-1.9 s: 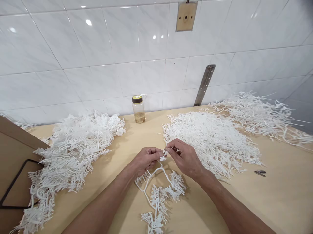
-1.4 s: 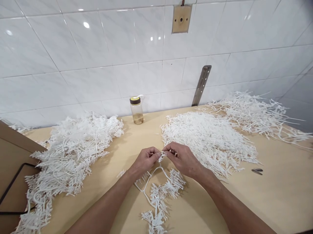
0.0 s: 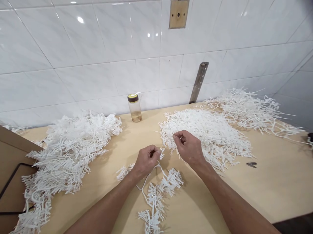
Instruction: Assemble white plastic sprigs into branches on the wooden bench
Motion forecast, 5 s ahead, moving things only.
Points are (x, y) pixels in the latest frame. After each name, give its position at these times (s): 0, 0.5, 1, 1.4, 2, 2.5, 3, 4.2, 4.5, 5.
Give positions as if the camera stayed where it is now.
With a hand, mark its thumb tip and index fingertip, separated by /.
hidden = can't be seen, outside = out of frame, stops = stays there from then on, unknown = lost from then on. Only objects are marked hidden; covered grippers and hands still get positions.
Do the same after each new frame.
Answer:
white plastic branch with sprigs: (156, 189) (152, 184) (152, 183) (152, 184) (153, 184) (152, 185) (152, 186) (153, 185) (153, 183) (155, 179)
left hand: (161, 151)/(158, 156) (157, 150)/(157, 155) (159, 149)/(158, 154) (158, 150)/(159, 153) (160, 150)/(159, 154) (159, 150)/(158, 156) (159, 150)/(158, 156) (159, 151)/(156, 156) (157, 146)/(154, 152) (157, 145)/(155, 151)
right hand: (176, 137)/(175, 137) (184, 132)/(182, 132) (168, 142)/(165, 142) (167, 142)/(164, 143) (163, 152)/(161, 152) (162, 151)/(160, 152) (162, 150)/(161, 153) (164, 147)/(164, 151) (162, 145)/(161, 148) (159, 147)/(159, 150)

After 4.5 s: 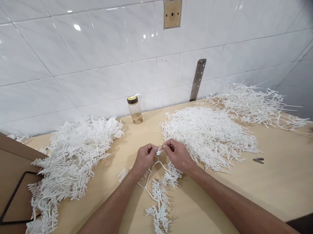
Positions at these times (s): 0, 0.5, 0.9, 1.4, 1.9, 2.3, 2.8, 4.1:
right hand: (164, 146)/(164, 149) (162, 148)/(162, 151) (162, 149)/(160, 151) (164, 149)/(163, 154) (176, 136)/(177, 138) (179, 134)/(177, 133) (162, 150)/(160, 151) (163, 155)/(165, 160)

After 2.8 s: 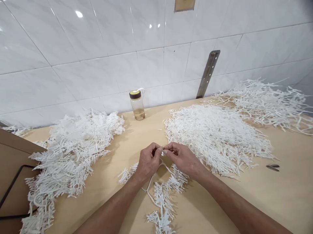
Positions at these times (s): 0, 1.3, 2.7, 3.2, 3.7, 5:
right hand: (165, 151)/(163, 151) (166, 156)/(168, 161) (163, 152)/(163, 156) (162, 150)/(168, 159) (162, 153)/(166, 160) (162, 157)/(164, 162)

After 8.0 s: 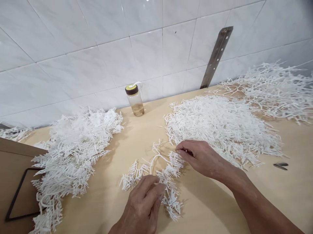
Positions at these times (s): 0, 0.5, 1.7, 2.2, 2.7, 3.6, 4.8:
white plastic branch with sprigs: (159, 174) (155, 165) (153, 166) (155, 165) (152, 164) (154, 163) (155, 165)
left hand: (156, 193)/(168, 190) (150, 183)/(159, 174) (158, 151)/(154, 159) (161, 148)/(156, 156) (157, 149)/(152, 157) (165, 153)/(162, 157) (162, 150)/(155, 157)
right hand: (181, 150)/(178, 155) (173, 158)/(169, 159) (172, 151)/(169, 152) (171, 152)/(169, 153) (169, 152)/(169, 151) (168, 149)/(167, 147) (166, 154)/(166, 157)

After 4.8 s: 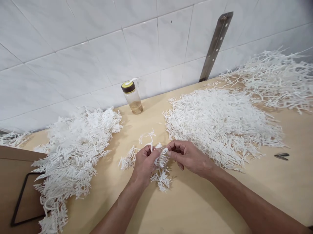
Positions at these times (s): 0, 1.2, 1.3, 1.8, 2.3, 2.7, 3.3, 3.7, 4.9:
left hand: (163, 148)/(156, 156) (164, 149)/(159, 157) (164, 150)/(158, 159) (161, 149)/(159, 157) (160, 148)/(159, 152) (163, 147)/(160, 157) (165, 149)/(159, 158) (169, 146)/(165, 154) (164, 146)/(161, 153)
right hand: (167, 152)/(167, 155) (169, 147)/(169, 150) (169, 147)/(169, 150) (168, 148)/(169, 154) (168, 149)/(169, 154) (169, 149)/(171, 155) (170, 148)/(169, 150) (174, 147)/(173, 149) (169, 147)/(171, 152)

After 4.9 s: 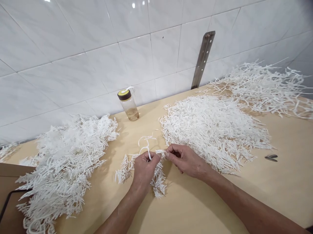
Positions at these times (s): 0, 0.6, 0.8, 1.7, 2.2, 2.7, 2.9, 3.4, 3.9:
left hand: (162, 154)/(158, 161) (160, 152)/(157, 161) (162, 154)/(158, 162) (161, 156)/(155, 163) (160, 155)/(156, 162) (161, 156)/(156, 164) (163, 158)/(158, 166) (160, 156)/(153, 166) (159, 157)/(152, 166)
right hand: (166, 154)/(169, 159) (166, 154)/(167, 159) (166, 154)/(168, 159) (170, 148)/(169, 152) (165, 153)/(164, 154) (165, 156)/(165, 159) (167, 158)/(167, 160) (168, 151)/(174, 154) (165, 156)/(164, 159)

